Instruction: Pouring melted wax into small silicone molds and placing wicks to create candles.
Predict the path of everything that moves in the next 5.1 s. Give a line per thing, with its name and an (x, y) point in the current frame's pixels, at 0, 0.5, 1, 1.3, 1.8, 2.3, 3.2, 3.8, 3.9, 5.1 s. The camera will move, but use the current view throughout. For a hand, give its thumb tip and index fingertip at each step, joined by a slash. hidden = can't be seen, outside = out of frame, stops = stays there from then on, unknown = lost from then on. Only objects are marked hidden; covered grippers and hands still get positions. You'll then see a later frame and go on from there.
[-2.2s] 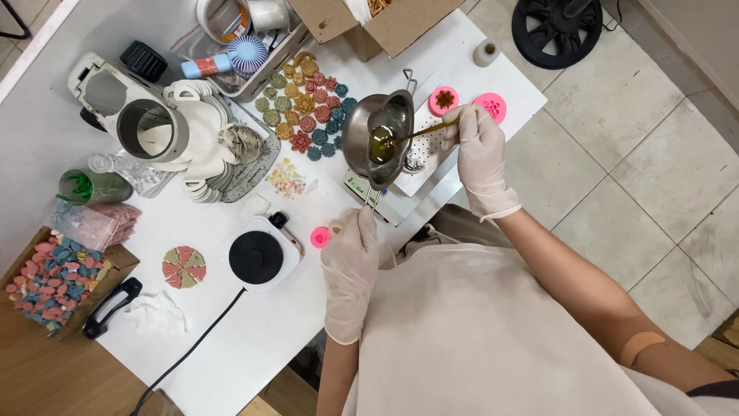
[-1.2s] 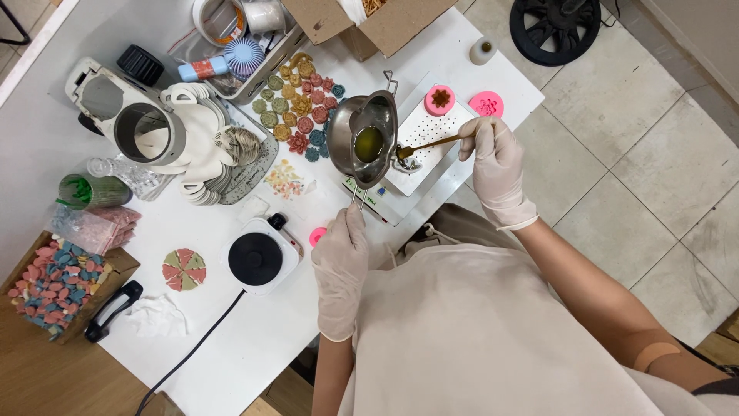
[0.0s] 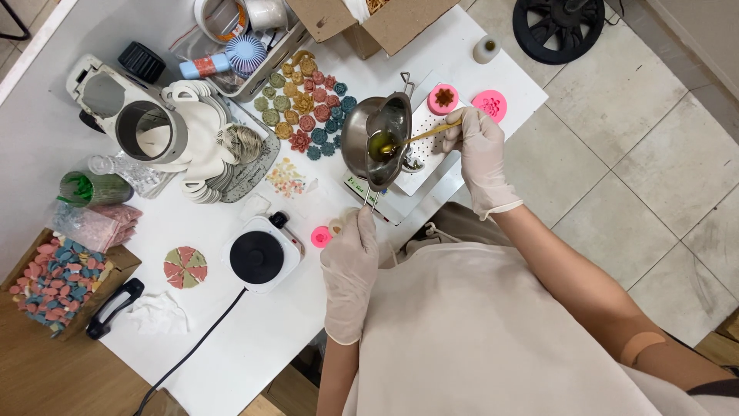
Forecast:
long gold spoon: (423, 135) (438, 138) (437, 152) (436, 127) (420, 136) (439, 142) (432, 127) (425, 135) (432, 136) (439, 131)
right hand: (468, 109)/(450, 123) (492, 113)/(473, 126) (467, 142)/(460, 150) (490, 104)/(470, 117) (468, 109)/(449, 123) (489, 117)/(472, 129) (484, 111)/(465, 120) (474, 106)/(456, 121) (481, 110)/(463, 123) (496, 108)/(476, 122)

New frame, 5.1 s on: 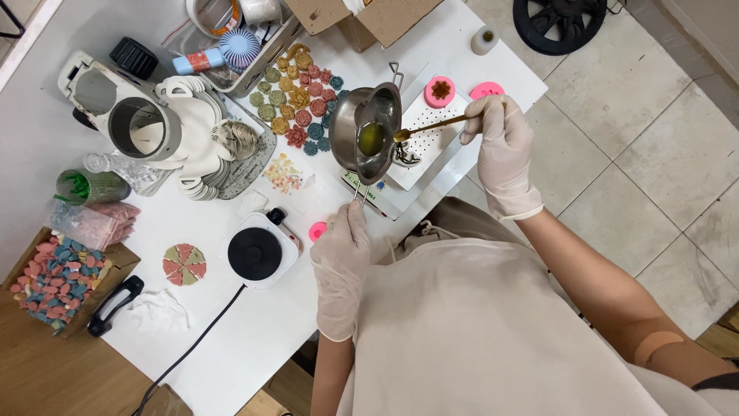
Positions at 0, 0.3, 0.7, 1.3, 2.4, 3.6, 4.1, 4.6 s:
steel melting pot with wire handle: (365, 131) (374, 132) (369, 132) (354, 130) (342, 149) (244, 274) (242, 269) (233, 284)
long gold spoon: (434, 125) (417, 125) (429, 128) (438, 138) (388, 130) (227, 271) stops
left hand: (356, 207)/(353, 208) (365, 208)/(359, 208) (361, 208)/(359, 206) (347, 207)/(352, 210) (328, 216)/(360, 236) (271, 312)/(301, 303) (272, 307)/(300, 290) (225, 329)/(204, 337)
right hand: (492, 101)/(472, 115) (462, 102)/(444, 115) (479, 101)/(460, 115) (486, 114)/(470, 129) (439, 100)/(420, 110) (329, 237)/(327, 234) (319, 187)/(310, 179) (316, 185)/(310, 176)

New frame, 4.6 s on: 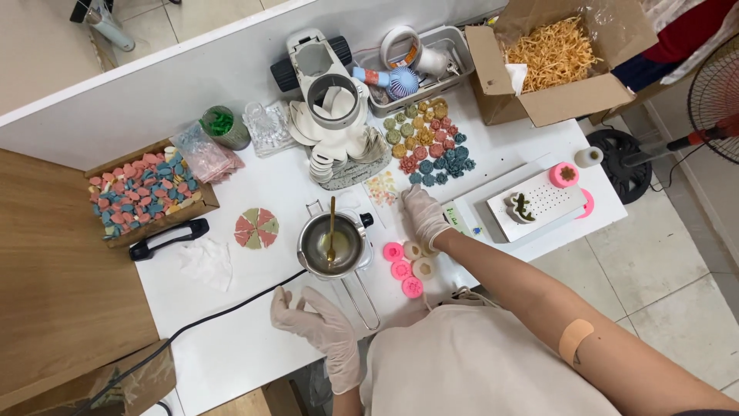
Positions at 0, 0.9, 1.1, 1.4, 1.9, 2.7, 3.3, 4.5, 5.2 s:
small white scraper: (405, 194) (402, 230) (464, 206) (522, 171) (517, 180) (504, 209) (501, 218) (503, 217) (509, 211)
left hand: (308, 290)/(280, 290) (374, 288)/(347, 279) (437, 279)/(414, 268) (503, 259)/(492, 245) (517, 238)/(504, 220) (547, 226)/(517, 224) (544, 221)/(514, 217) stops
right hand: (411, 210)/(410, 200) (410, 234)/(408, 227) (475, 208)/(467, 203) (531, 173)/(521, 167) (525, 177)/(516, 175) (509, 198)/(499, 202) (506, 210)/(496, 209) stops

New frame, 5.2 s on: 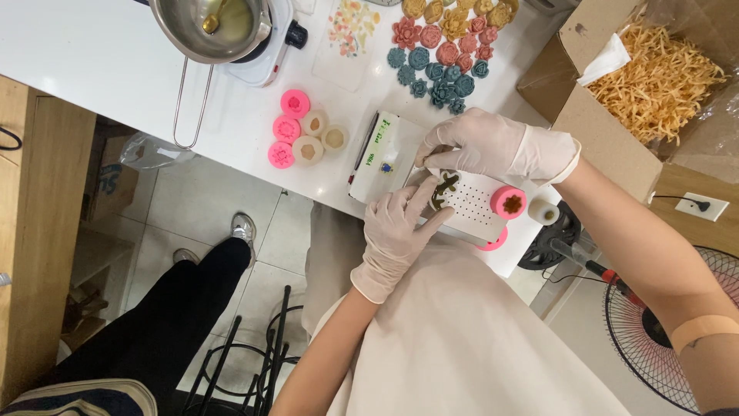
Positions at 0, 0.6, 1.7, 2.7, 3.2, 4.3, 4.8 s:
small white scraper: (432, 170) (430, 167) (465, 167) (302, 32) (300, 31) (226, 38) (304, 22)
left hand: (448, 208)/(431, 178) (449, 213)/(425, 177) (377, 237)/(298, 210) (247, 84)/(261, 103) (225, 79)/(252, 93) (292, 116)/(317, 76) (226, 66)/(287, 76)
right hand: (431, 166)/(424, 160) (442, 163)/(431, 159) (484, 161)/(465, 150) (312, 53)/(301, 36) (312, 50)/(303, 33) (242, 53)/(246, 37) (318, 29)/(324, 23)

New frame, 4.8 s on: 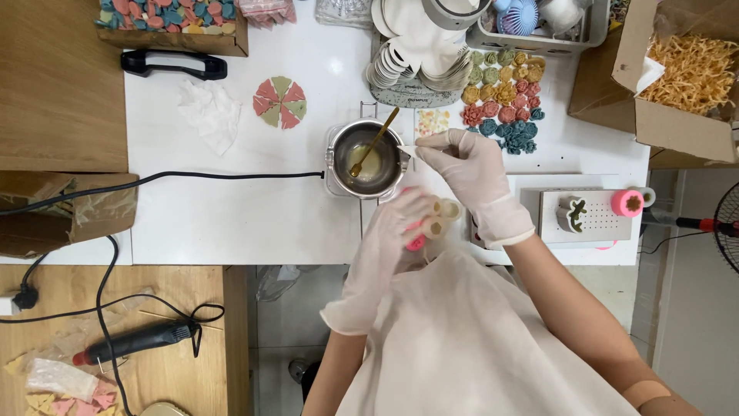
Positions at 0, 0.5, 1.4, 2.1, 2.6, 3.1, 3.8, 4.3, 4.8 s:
small white scraper: (409, 151) (397, 162) (629, 176) (602, 188) (586, 183) (585, 186) (576, 231) (552, 215) (545, 210)
left hand: (386, 208)/(414, 192) (361, 212)/(391, 219) (342, 218)/(322, 209) (569, 233)/(570, 206) (567, 234)/(571, 207) (562, 238)/(544, 192) (542, 251)/(548, 203) (528, 263)/(537, 200) (520, 258)/(534, 201)
right hand: (423, 152)/(421, 145) (401, 161)/(406, 157) (640, 185)/(635, 173) (611, 192)/(609, 184) (596, 188)/(589, 179) (598, 189)/(595, 178) (572, 237)/(584, 233) (544, 219)/(552, 220) (540, 213)/(545, 218)

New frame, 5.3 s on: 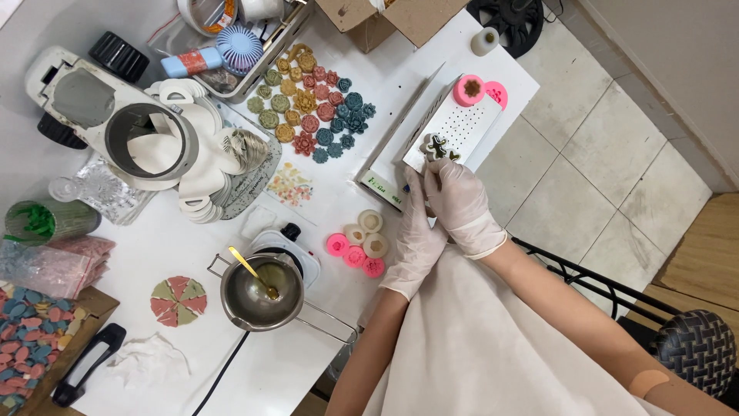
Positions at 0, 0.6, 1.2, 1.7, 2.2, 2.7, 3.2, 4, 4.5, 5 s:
small white scraper: (426, 164) (417, 169) (359, 216) (261, 299) (267, 290) (402, 170) (460, 121) (454, 125) stops
left hand: (449, 215)/(408, 170) (447, 210)/(410, 168) (371, 233)/(343, 207) (270, 303)/(260, 298) (257, 308)/(246, 298) (375, 249)/(347, 230) (454, 172)/(425, 140) stops
right hand: (428, 171)/(435, 171) (420, 177)/(427, 175) (367, 218)/(367, 206) (279, 296)/(264, 293) (279, 289)/(279, 285) (414, 176)/(403, 160) (471, 114)/(463, 113) (464, 125)/(455, 116) stops

